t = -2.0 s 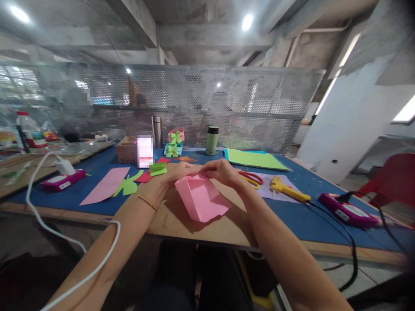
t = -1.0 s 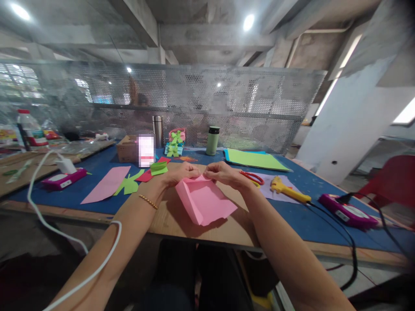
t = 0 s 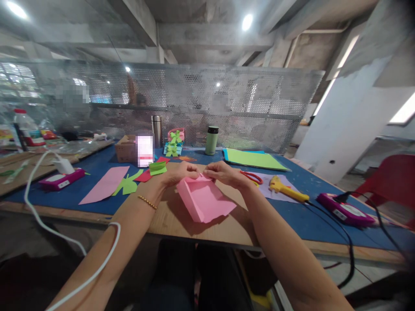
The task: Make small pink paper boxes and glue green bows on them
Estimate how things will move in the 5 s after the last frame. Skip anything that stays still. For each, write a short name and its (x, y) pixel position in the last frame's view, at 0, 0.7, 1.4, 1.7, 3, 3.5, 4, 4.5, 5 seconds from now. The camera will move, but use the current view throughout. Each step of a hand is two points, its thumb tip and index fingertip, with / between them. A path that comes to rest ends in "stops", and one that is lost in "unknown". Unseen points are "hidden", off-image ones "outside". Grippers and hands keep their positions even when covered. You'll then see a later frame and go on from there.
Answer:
left hand: (200, 177)/(198, 179) (200, 176)/(200, 178) (200, 176)/(197, 179) (200, 176)/(195, 179) (206, 175)/(193, 178) (205, 176)/(194, 178) (208, 177)/(198, 180) (208, 176)/(195, 179) (206, 181)/(197, 183)

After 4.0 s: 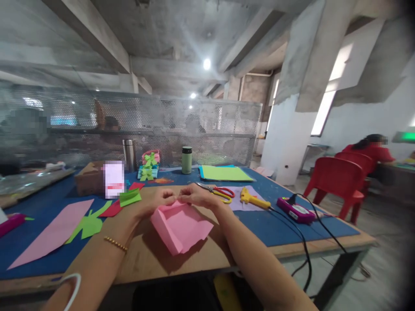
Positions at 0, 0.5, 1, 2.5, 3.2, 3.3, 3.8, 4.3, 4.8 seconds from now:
left hand: (180, 199)/(171, 203) (180, 198)/(167, 203) (179, 204)/(170, 207) (180, 210)/(170, 211) (179, 207)/(171, 209) (177, 208)/(169, 209) (175, 208)/(170, 209) (176, 208)/(172, 208) (178, 210)/(169, 210)
right hand: (179, 200)/(185, 202) (179, 198)/(185, 202) (181, 201)/(184, 205) (182, 208)/(180, 211) stops

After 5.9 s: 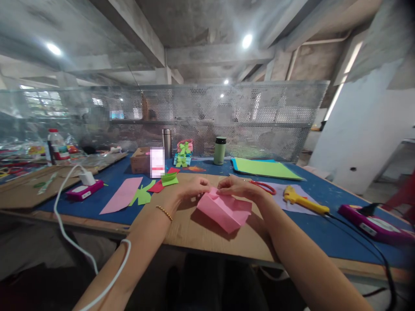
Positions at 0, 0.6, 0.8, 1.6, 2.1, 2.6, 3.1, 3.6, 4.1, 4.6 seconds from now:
pink folded paper box: (224, 210) (222, 201) (219, 191) (218, 186) (215, 191) (209, 198) stops
left hand: (212, 192)/(208, 192) (214, 187)/(208, 190) (210, 180)/(204, 184) (208, 177)/(205, 180) (209, 171)/(204, 182) (210, 179)/(207, 182) (209, 181)/(209, 183) (207, 182)/(207, 184) stops
right hand: (218, 193)/(223, 196) (234, 163)/(234, 169) (234, 172)/(235, 177) (220, 177)/(223, 182) (216, 180)/(222, 185) (211, 180)/(214, 183) (210, 180)/(213, 181) (209, 180)/(210, 180) (210, 182)/(208, 183) (211, 182)/(208, 183)

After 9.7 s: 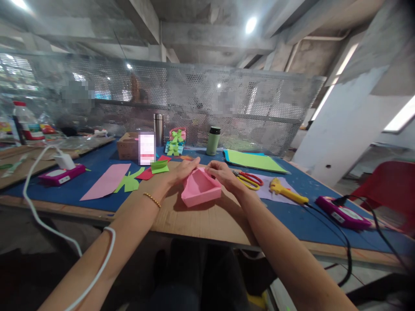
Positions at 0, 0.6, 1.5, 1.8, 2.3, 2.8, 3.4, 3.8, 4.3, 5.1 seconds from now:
pink folded paper box: (201, 187) (201, 191) (204, 183) (208, 177) (207, 175) (206, 176) (202, 178) (203, 178) (204, 179) (205, 182)
left hand: (203, 158)/(197, 174) (203, 172)/(199, 175) (191, 151)/(194, 165) (203, 167)/(197, 171) (202, 162)/(197, 167) (198, 166)/(197, 166) (194, 167)/(194, 168) (197, 166)/(196, 168) (197, 168)/(195, 170) (199, 169)/(197, 171)
right hand: (205, 170)/(209, 174) (204, 171)/(207, 175) (210, 168)/(212, 172) (217, 164)/(219, 169) (216, 162)/(218, 167) (216, 165)/(215, 168) (215, 169)/(217, 170) stops

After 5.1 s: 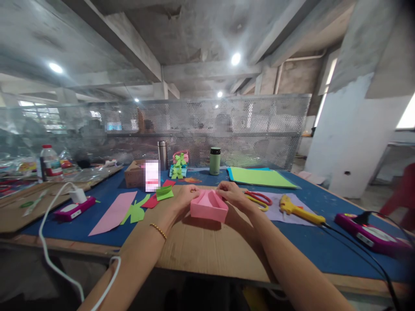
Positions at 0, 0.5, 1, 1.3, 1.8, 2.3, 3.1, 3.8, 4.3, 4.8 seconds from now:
pink folded paper box: (209, 206) (208, 203) (207, 199) (207, 199) (206, 201) (207, 202) (207, 198) (205, 188) (209, 196) (208, 195)
left hand: (201, 193)/(200, 195) (200, 191)/(199, 192) (199, 186)/(199, 189) (199, 184)/(198, 188) (199, 186)/(196, 191) (200, 185)/(200, 191) (202, 183)/(200, 191) (197, 179)/(197, 182) (204, 185)/(207, 185) (203, 185)/(206, 185)
right hand: (217, 192)/(218, 194) (216, 190)/(218, 193) (217, 185)/(219, 188) (216, 185)/(217, 188) (215, 187)/(217, 191) (213, 186)/(216, 189) (215, 182)/(218, 188) (221, 173)/(219, 180) (208, 182)/(209, 183) (209, 182)/(208, 182)

